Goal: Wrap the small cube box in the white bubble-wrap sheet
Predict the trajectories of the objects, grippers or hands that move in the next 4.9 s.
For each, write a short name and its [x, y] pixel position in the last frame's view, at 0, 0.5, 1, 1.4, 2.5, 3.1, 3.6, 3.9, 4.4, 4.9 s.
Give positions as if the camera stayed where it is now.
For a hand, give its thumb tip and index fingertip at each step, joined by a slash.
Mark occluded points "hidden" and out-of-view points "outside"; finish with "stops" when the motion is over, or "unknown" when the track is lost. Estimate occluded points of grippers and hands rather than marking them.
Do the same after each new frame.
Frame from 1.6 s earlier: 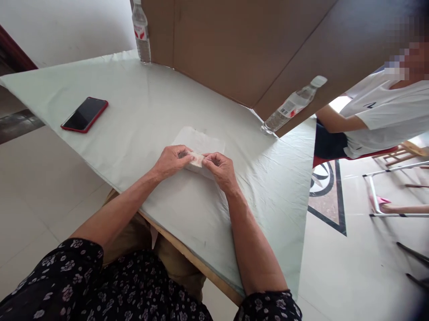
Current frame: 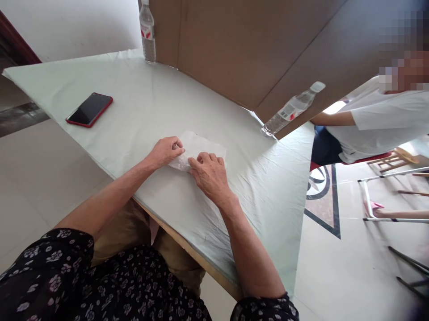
white bubble-wrap sheet: [198, 152] [197, 153] [201, 152] [205, 151] [207, 159] [203, 154] stops
left hand: [184, 150]/[181, 151] [181, 160]/[172, 154] [186, 159]/[181, 158] [191, 156]/[187, 154] [197, 165]/[198, 166] [197, 167]/[199, 166] [200, 166]/[203, 156] [199, 167]/[203, 154] [198, 167]/[202, 164] [198, 168]/[199, 166]
right hand: [193, 168]/[190, 164] [194, 167]/[190, 165] [192, 168]/[190, 164] [194, 167]/[194, 163] [212, 167]/[226, 158] [202, 159]/[212, 149] [206, 175]/[198, 149] [211, 163]/[205, 146] [209, 156]/[208, 145] [201, 145]/[207, 146]

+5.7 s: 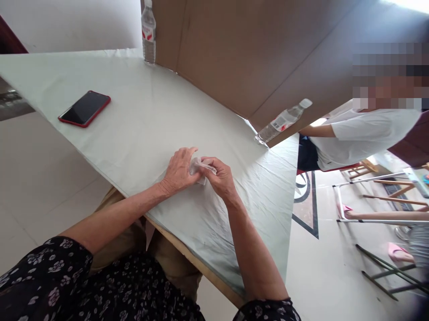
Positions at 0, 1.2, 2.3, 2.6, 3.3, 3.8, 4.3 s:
left hand: [197, 170]/[197, 154] [197, 163]/[189, 168] [194, 170]/[199, 154] [194, 170]/[203, 155] [195, 161]/[199, 154] [195, 162]/[199, 153] [192, 167]/[195, 146]
right hand: [201, 167]/[201, 169] [196, 170]/[202, 154] [205, 162]/[204, 159] [201, 153]/[201, 156] [198, 165]/[194, 162] [192, 177]/[201, 153] [193, 177]/[205, 153]

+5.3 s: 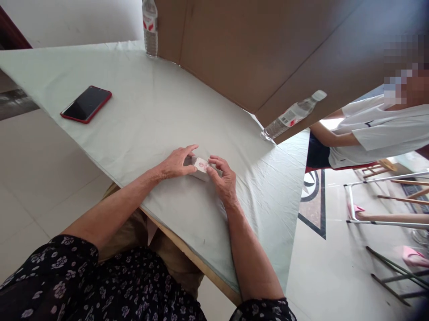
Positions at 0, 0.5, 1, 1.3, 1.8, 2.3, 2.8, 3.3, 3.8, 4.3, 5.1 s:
small cream cube box with red logo: [200, 167] [198, 167] [201, 176] [201, 168] [201, 168] [201, 168] [201, 168] [201, 168] [201, 168] [201, 168] [251, 180]
white bubble-wrap sheet: [200, 167] [199, 166] [206, 167] [202, 170] [202, 169] [201, 166] [211, 166] [205, 154] [202, 156] [197, 173] [197, 173]
left hand: [195, 169]/[198, 146] [194, 171]/[201, 147] [199, 173]/[203, 154] [199, 167]/[202, 162] [193, 158]/[197, 156] [192, 163]/[185, 165] [196, 159]/[189, 159] [175, 152]/[174, 152] [187, 163]/[196, 151] [185, 170]/[188, 165] [182, 190]/[190, 165]
right hand: [207, 167]/[207, 161] [208, 158]/[203, 161] [222, 138]/[219, 140] [231, 133]/[229, 134] [213, 160]/[213, 165] [214, 158]/[211, 164] [225, 157]/[224, 161] [229, 159]/[230, 160] [219, 158]/[221, 153] [211, 188]/[209, 184] [240, 183]/[250, 173]

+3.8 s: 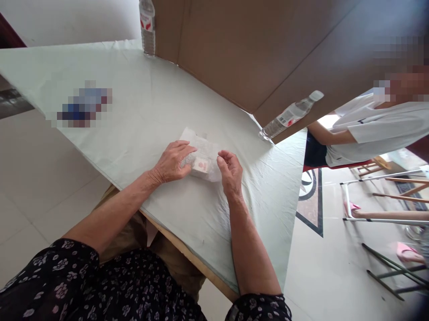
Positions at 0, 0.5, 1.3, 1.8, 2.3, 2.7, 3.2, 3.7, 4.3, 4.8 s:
small cream cube box with red logo: [200, 167] [200, 167] [250, 180] [249, 186] [249, 186] [249, 186] [247, 185] [215, 168] [198, 172] [197, 173]
white bubble-wrap sheet: [201, 156] [196, 174] stops
left hand: [186, 164]/[195, 151] [184, 171]/[187, 165] [181, 191]/[189, 165] [175, 182]/[185, 163] [174, 181]/[185, 165] [191, 186]/[197, 169] [189, 187]/[196, 165] [184, 190]/[190, 162] stops
right hand: [218, 158]/[220, 153] [210, 189]/[208, 184] [239, 184]/[249, 173] [224, 201]/[226, 191] [208, 206]/[204, 203] [216, 206]/[211, 202] [243, 188]/[256, 179] [210, 176]/[219, 158] [193, 179]/[198, 164] [192, 179]/[195, 165]

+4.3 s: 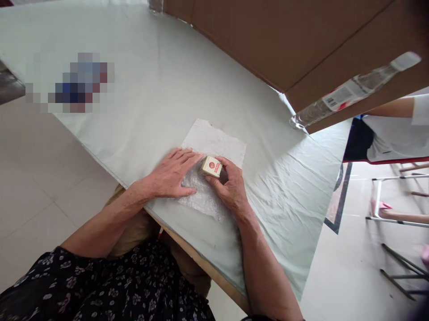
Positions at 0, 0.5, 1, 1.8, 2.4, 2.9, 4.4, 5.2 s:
small cream cube box with red logo: [212, 168] [210, 169] [210, 173] [215, 170] [213, 176] [212, 178] hidden [215, 186]
white bubble-wrap sheet: [208, 169] [208, 169] [208, 169] [217, 156] [218, 164] [220, 162] [219, 157] [226, 173]
left hand: [195, 189]/[205, 157] [194, 187]/[204, 157] [175, 197]/[187, 192] [211, 162]/[206, 164] [210, 166]/[206, 169] [211, 168]/[209, 169] [199, 165]/[197, 163] [208, 181]/[213, 176]
right hand: [206, 176]/[212, 158] [205, 176]/[209, 159] [218, 197]/[222, 181] [225, 167]/[227, 172] [222, 176]/[227, 183] [223, 177]/[220, 175] [204, 179]/[202, 171] [238, 198]/[244, 187]

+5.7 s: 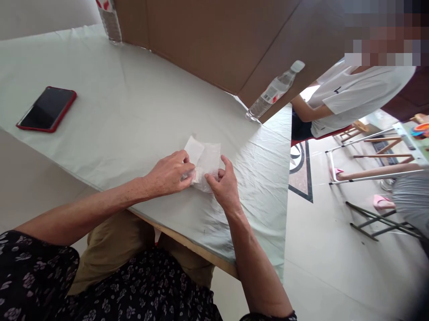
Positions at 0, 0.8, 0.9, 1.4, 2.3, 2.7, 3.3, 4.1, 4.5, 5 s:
small cream cube box with red logo: [194, 177] hidden hidden hidden hidden [191, 176] [186, 183] [193, 157] [190, 164] [192, 162]
white bubble-wrap sheet: [203, 164] [196, 156] [196, 155] [197, 157] [197, 155] [196, 169] [187, 182] [194, 150] [192, 156] [192, 157]
left hand: [189, 175]/[190, 173] [190, 177]/[199, 161] [193, 177]/[197, 155] [191, 173]/[201, 161] [191, 172]/[192, 174] [190, 172]/[185, 166] [178, 183]/[191, 169] [191, 151]/[192, 137] [188, 155]/[191, 139] [188, 154]/[192, 138]
right hand: [207, 174]/[220, 155] [197, 174]/[204, 149] [199, 177]/[200, 149] [208, 164]/[208, 143] [193, 146]/[196, 150] [193, 163]/[194, 170] [196, 190]/[183, 178] [195, 152]/[201, 137] [196, 154]/[200, 141] [197, 138]/[200, 132]

